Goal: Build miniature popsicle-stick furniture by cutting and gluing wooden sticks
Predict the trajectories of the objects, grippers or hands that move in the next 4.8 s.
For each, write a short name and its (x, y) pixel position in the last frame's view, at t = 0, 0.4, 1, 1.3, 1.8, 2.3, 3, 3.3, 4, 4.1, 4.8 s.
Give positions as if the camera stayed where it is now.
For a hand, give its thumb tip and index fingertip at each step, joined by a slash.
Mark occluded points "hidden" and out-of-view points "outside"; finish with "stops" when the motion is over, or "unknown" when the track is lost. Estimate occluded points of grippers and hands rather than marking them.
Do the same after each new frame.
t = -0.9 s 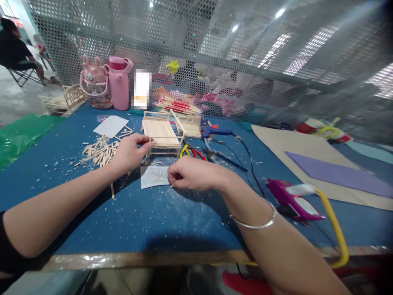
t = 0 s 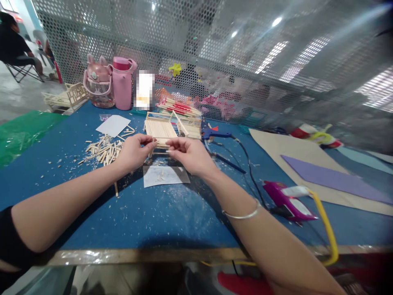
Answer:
short wooden stick piece: (168, 148) (171, 174) hidden hidden hidden hidden (157, 142) stops
right hand: (167, 154)/(163, 148) (174, 173)/(171, 176) (175, 172)/(174, 177) (171, 168)/(172, 173) (179, 170)/(174, 175) (181, 172)/(178, 176) (160, 143)/(159, 145) (158, 143)/(158, 145) (162, 147)/(160, 148) (161, 145)/(158, 144) (157, 141)/(156, 143)

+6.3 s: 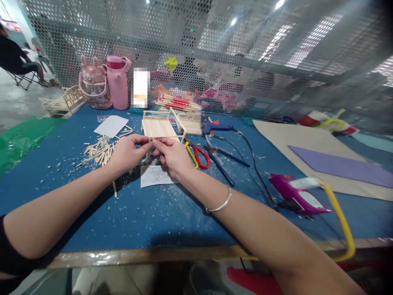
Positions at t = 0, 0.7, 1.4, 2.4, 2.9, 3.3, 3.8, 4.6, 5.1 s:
small white paper strip: (161, 175) (161, 175) (161, 175) (161, 175) (165, 175) (170, 177) stops
left hand: (152, 144)/(153, 143) (150, 140)/(154, 140) (151, 140)/(154, 141) (152, 147)/(154, 148) (154, 161)/(155, 168) (168, 179)/(161, 185) (165, 177)/(160, 178) stops
right hand: (152, 140)/(152, 142) (152, 139)/(150, 141) (152, 141)/(150, 141) (153, 143)/(153, 148) (178, 170)/(178, 176) (173, 171)/(173, 175) stops

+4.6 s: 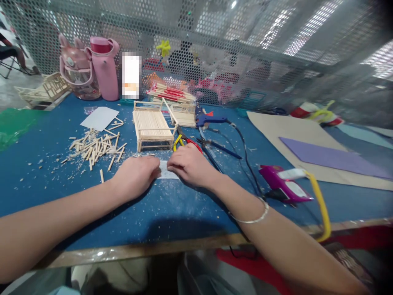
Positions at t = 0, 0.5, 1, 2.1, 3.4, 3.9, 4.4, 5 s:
small white paper strip: (164, 170) (163, 169) (164, 170) (162, 170) (161, 171) (162, 171) (163, 169) (146, 169)
left hand: (155, 170)/(154, 173) (155, 170)/(152, 172) (156, 171)/(153, 172) (155, 170)/(151, 174) (160, 159)/(140, 161) (156, 172)/(148, 170) (156, 172)/(149, 171) (132, 130)/(121, 133)
right hand: (162, 164)/(165, 166) (163, 163)/(165, 165) (164, 164)/(167, 167) (163, 162)/(166, 167) (162, 159)/(159, 161) (161, 166)/(163, 168) (162, 168)/(164, 171) (162, 147)/(161, 152)

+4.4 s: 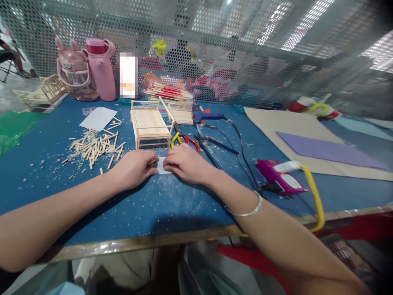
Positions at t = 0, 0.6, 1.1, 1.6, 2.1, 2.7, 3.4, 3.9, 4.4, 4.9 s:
short wooden stick piece: hidden hidden (139, 133) (140, 132) (143, 131) (145, 130) (140, 131) (145, 150) (143, 147) (143, 147)
small white paper strip: (161, 166) (144, 166) stops
left hand: (155, 169)/(148, 168) (130, 129)/(119, 132) (135, 138)/(122, 131) (138, 136)/(123, 132) (138, 133)/(123, 133) (140, 133)/(124, 133) (141, 133)/(124, 133) (142, 148)/(150, 152) (147, 149)/(153, 150) (147, 148)/(150, 148)
right hand: (161, 165)/(163, 168) (160, 145)/(159, 149) (143, 132)/(139, 133) (142, 130)/(139, 131) (148, 134)/(143, 131) (151, 132)/(146, 130) (141, 132)/(138, 132) (145, 145)/(144, 148) (144, 145)/(142, 149) (143, 149)/(136, 145)

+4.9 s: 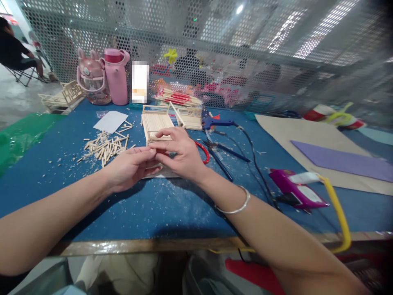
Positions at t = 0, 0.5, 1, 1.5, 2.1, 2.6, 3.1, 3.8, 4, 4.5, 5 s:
small white paper strip: (161, 173) (161, 173) (161, 173) (161, 173) (161, 173) (175, 175) (171, 171) (171, 168) stops
left hand: (158, 152)/(162, 152) (154, 149)/(154, 134) (156, 150)/(149, 130) (156, 150)/(149, 131) (157, 150)/(149, 135) (166, 168)/(168, 172) stops
right hand: (154, 153)/(148, 148) (153, 151)/(146, 149) (152, 155)/(150, 147) (151, 154)/(150, 151) (157, 148)/(155, 151) (172, 168)/(172, 172) (172, 166)/(173, 169) (177, 166)/(181, 173) (178, 165)/(181, 173) (180, 167)/(182, 173) (177, 169)/(178, 174)

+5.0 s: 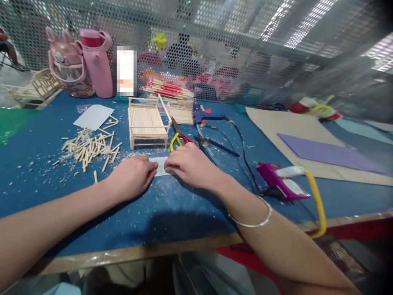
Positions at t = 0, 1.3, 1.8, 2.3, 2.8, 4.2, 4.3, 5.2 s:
small white paper strip: (160, 166) (160, 167) (160, 167) (160, 169) (159, 171) (147, 168) stops
left hand: (155, 170)/(156, 172) (155, 170)/(156, 170) (155, 169)/(156, 170) (154, 171)/(156, 171) (154, 172)/(151, 176) (136, 141)/(137, 136) stops
right hand: (166, 167)/(167, 172) (172, 165)/(173, 170) (169, 159)/(170, 164) (165, 156)/(167, 160) (160, 160)/(162, 164) (153, 136)/(153, 136) (152, 136)/(152, 135) (139, 135)/(133, 137)

